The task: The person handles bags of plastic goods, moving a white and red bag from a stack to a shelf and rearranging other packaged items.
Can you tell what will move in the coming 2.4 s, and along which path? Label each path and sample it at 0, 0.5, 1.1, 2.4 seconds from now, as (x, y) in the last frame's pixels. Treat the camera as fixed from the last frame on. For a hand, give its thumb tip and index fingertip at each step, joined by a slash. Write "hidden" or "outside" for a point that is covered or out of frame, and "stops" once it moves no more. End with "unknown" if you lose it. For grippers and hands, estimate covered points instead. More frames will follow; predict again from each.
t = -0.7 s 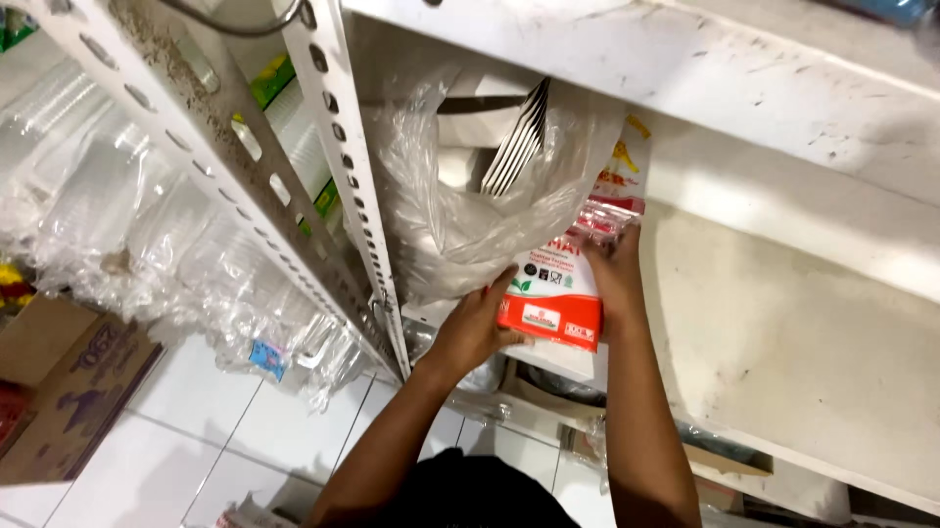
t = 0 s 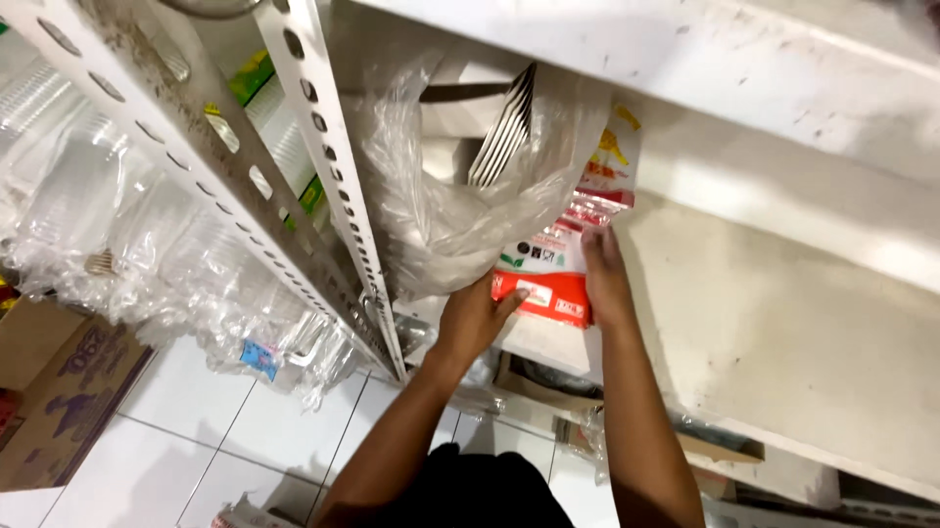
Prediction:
white and red pack of plastic bags: (548, 268) (547, 271) (531, 309) hidden
left hand: (529, 292)/(505, 248) (522, 286)/(503, 260) (504, 422)/(487, 397) outside
right hand: (587, 232)/(579, 228) (592, 245)/(604, 227) (585, 408)/(565, 386) outside

